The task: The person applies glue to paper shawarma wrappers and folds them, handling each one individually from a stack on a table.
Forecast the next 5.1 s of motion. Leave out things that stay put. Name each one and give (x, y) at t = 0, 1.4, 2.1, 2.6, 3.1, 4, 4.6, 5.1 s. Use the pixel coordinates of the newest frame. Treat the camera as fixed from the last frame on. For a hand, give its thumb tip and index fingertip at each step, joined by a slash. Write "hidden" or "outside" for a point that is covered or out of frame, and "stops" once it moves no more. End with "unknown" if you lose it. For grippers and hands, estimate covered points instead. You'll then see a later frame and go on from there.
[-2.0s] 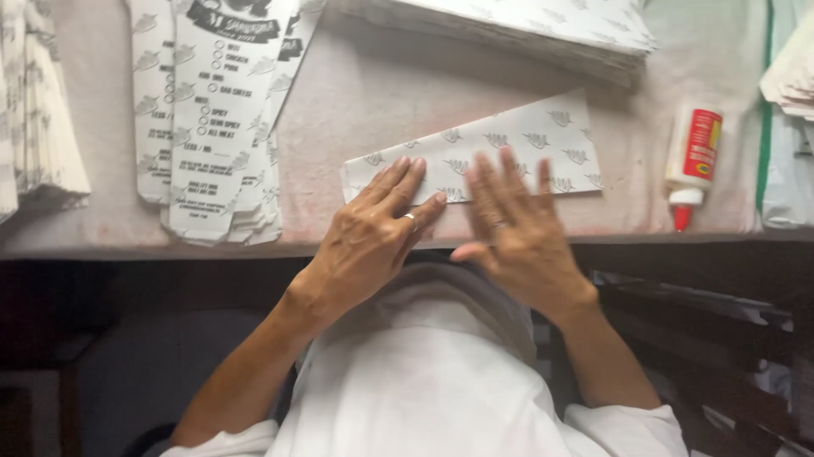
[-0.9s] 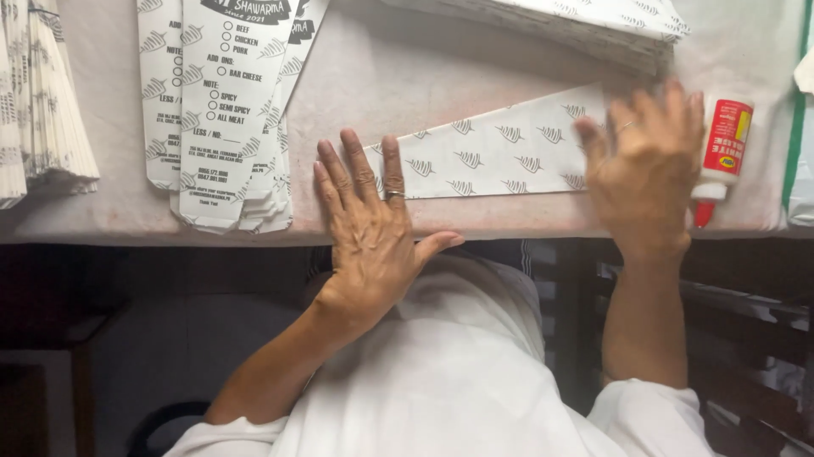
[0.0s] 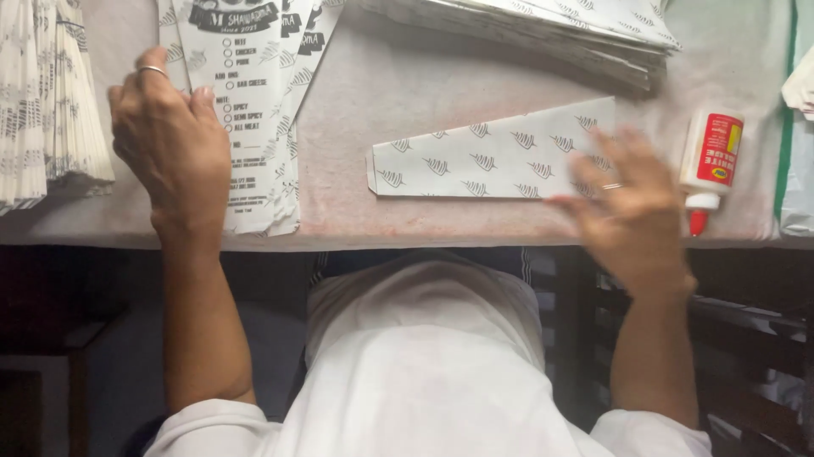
white glue bottle with red cap: (711, 163) (717, 201) (607, 195) (464, 184) (565, 208) (658, 234) (719, 173) (719, 173)
printed paper shawarma wrapper: (496, 157) (520, 154) (514, 153) (488, 149) (486, 157) (502, 159) (490, 166) (493, 164)
left hand: (204, 92)/(155, 52) (454, 152)/(443, 159) (451, 142)/(444, 145) (443, 135)/(438, 143) (445, 215)/(466, 175) (445, 228)/(467, 192) (442, 204)/(454, 203) (447, 196)/(456, 202)
right hand: (551, 198)/(573, 167) (693, 202)/(788, 187) (592, 207)/(642, 201) (454, 200)/(492, 175) (576, 213)/(555, 179) (677, 229)/(651, 186) (599, 204)/(602, 198) (570, 206)/(577, 211)

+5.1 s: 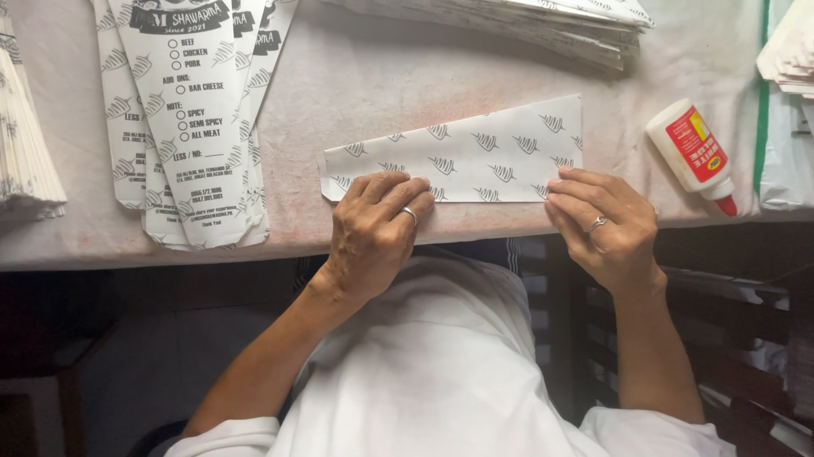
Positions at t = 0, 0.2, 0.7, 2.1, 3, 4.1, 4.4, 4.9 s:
white glue bottle with red cap: (693, 152) (693, 152) (693, 152) (693, 152) (699, 180) (718, 185) (667, 176) (494, 153)
printed paper shawarma wrapper: (458, 159) (458, 158) (455, 158) (471, 130) (462, 144) (483, 135) (485, 136) (479, 116)
left hand: (416, 194)/(426, 200) (419, 204)/(431, 201) (444, 205)/(412, 215) (136, 86)/(69, 49) (404, 136)/(389, 160) (407, 120)/(403, 122) (406, 117)/(402, 116) (405, 103)/(392, 118)
right hand: (545, 196)/(552, 200) (542, 195)/(541, 199) (502, 191)/(519, 103) (503, 168)/(495, 146) (721, 205)/(783, 173) (701, 189)/(771, 176) (650, 182)/(707, 180) (487, 165)/(534, 148)

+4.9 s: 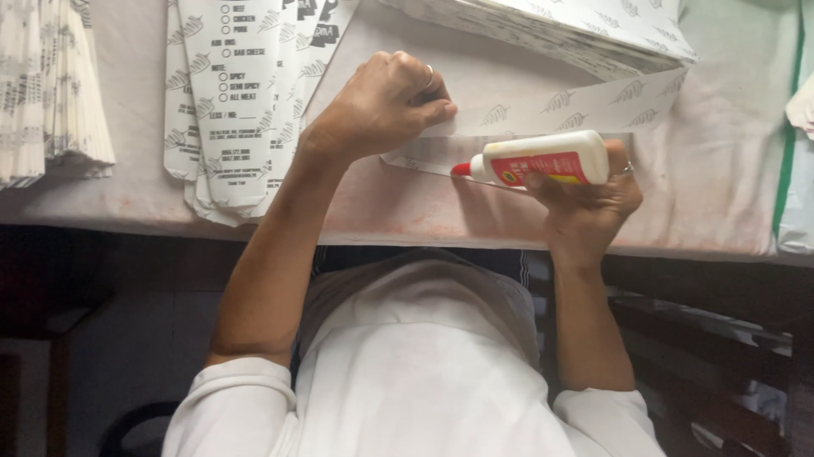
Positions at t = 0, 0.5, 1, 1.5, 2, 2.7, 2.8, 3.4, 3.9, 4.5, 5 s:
white glue bottle with red cap: (538, 163) (504, 152) (714, 178) (723, 186) (723, 186) (723, 186) (723, 186) (723, 186) (723, 186) (723, 186) (713, 183)
printed paper shawarma wrapper: (521, 127) (520, 126) (509, 150) (515, 148) (517, 148) (511, 144) (509, 143) (513, 147) (503, 175) (253, 66) (294, 88)
printed paper shawarma wrapper: (572, 15) (572, 15) (572, 15) (572, 15) (572, 15) (572, 15) (572, 15) (572, 15) (572, 15) (538, 87) (519, 154)
left hand: (451, 107)/(436, 120) (443, 112)/(436, 123) (463, 222)/(475, 162) (468, 230)/(478, 167) (468, 229)/(479, 166) (557, 180)/(565, 125) (532, 192)/(510, 109) (482, 254)/(487, 163) (470, 209)/(462, 218) (209, 103)/(170, 74) (468, 198)/(464, 166)
right hand: (527, 174)/(573, 163) (498, 167)/(554, 140) (735, 177)/(768, 147) (494, 244)/(529, 164) (509, 191)/(506, 150) (576, 159)/(607, 97) (576, 159)/(609, 97) (498, 253)/(530, 167) (641, 109)/(662, 88) (579, 114)/(560, 100) (702, 181)/(766, 160)

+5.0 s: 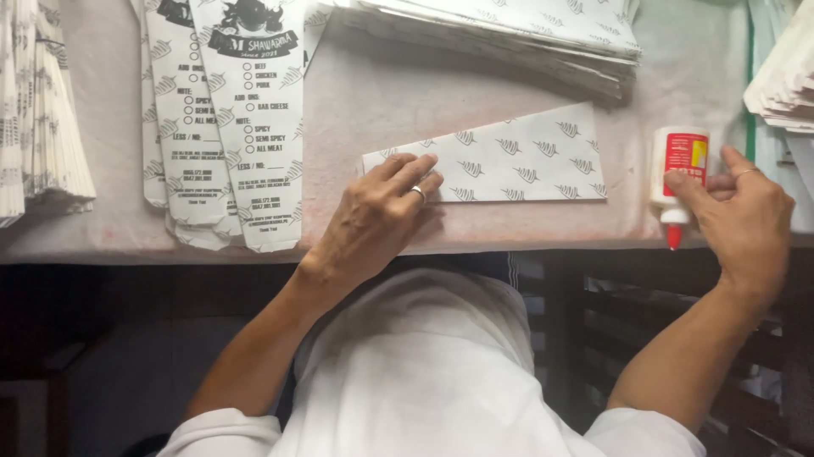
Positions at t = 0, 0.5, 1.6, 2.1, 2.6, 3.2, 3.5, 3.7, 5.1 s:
white glue bottle with red cap: (680, 175) (732, 204) (581, 193) (692, 198) (682, 195) (467, 184) (490, 171) (716, 176) (694, 188)
printed paper shawarma wrapper: (486, 163) (490, 163) (503, 158) (497, 156) (494, 157) (486, 143) (484, 139) (476, 166) (483, 163)
left hand: (443, 207)/(436, 178) (422, 178)/(432, 189) (433, 168)/(414, 180) (421, 147)/(413, 152) (419, 144)/(413, 150) (413, 136)/(411, 142) (417, 139)/(415, 145) (438, 185)/(425, 183) (446, 238)/(442, 182)
right hand: (670, 174)/(729, 149) (743, 215)/(800, 183) (562, 207)/(616, 194) (668, 202)/(731, 216) (663, 199)/(720, 213) (467, 196)/(513, 182) (556, 187)/(557, 163) (760, 165)/(760, 158) (541, 176)/(560, 112)

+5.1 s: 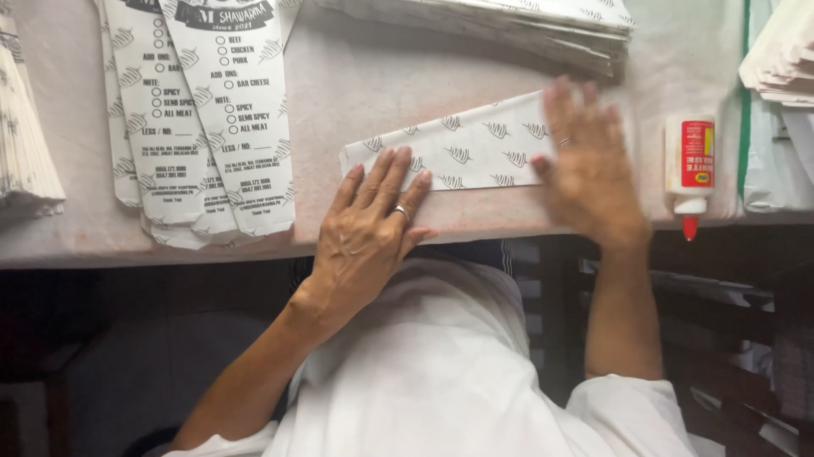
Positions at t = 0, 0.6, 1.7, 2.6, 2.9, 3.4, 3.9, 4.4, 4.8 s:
white glue bottle with red cap: (691, 166) (691, 166) (691, 166) (663, 181) (578, 167) (716, 189) (647, 179) (465, 161) (590, 131)
printed paper shawarma wrapper: (471, 150) (476, 145) (205, 93) (212, 92) stops
printed paper shawarma wrapper: (521, 8) (521, 8) (474, 133) (473, 143) (477, 137) (479, 140) (482, 134) (480, 116) (474, 137)
left hand: (435, 228)/(429, 171) (482, 209)/(408, 113) (161, 100)/(130, 70) (387, 140)/(398, 164) (407, 127)/(392, 138) (406, 130)/(397, 135) (403, 122)/(393, 131) (401, 108)/(394, 115) (411, 132)/(404, 131)
right hand: (532, 161)/(550, 93) (532, 143)/(571, 78) (532, 171)/(509, 145) (667, 180)/(723, 178) (578, 171)/(625, 159) (722, 185)/(767, 187) (649, 180)/(702, 176) (469, 164)/(510, 147) (672, 161)/(676, 116)

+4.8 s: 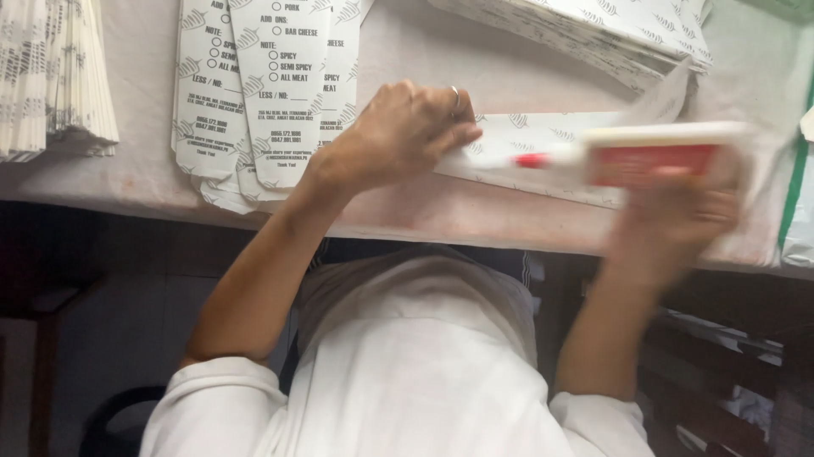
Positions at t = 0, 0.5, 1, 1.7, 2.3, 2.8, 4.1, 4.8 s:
white glue bottle with red cap: (649, 157) (745, 183) (754, 198) (754, 198) (754, 198) (754, 198) (629, 176) (742, 204)
printed paper shawarma wrapper: (534, 146) (538, 149) (544, 150) (532, 148) (521, 187) (272, 46) (273, 61) (273, 61)
printed paper shawarma wrapper: (598, 18) (598, 18) (598, 18) (598, 18) outside (535, 125) (546, 133) (551, 135)
left hand: (477, 130)/(467, 129) (483, 225)/(493, 166) (483, 219)/(495, 171) (457, 221)/(417, 120) (501, 244)/(519, 172) (232, 35)/(196, 1) (481, 126)/(460, 135) (482, 124)/(466, 129)
right hand: (730, 200)/(741, 156) (763, 157)/(780, 149) (604, 243)/(660, 184) (611, 164)/(659, 109) (601, 41)/outside (587, 172)/(568, 142) (605, 185)/(657, 181) (721, 207)/(785, 221)

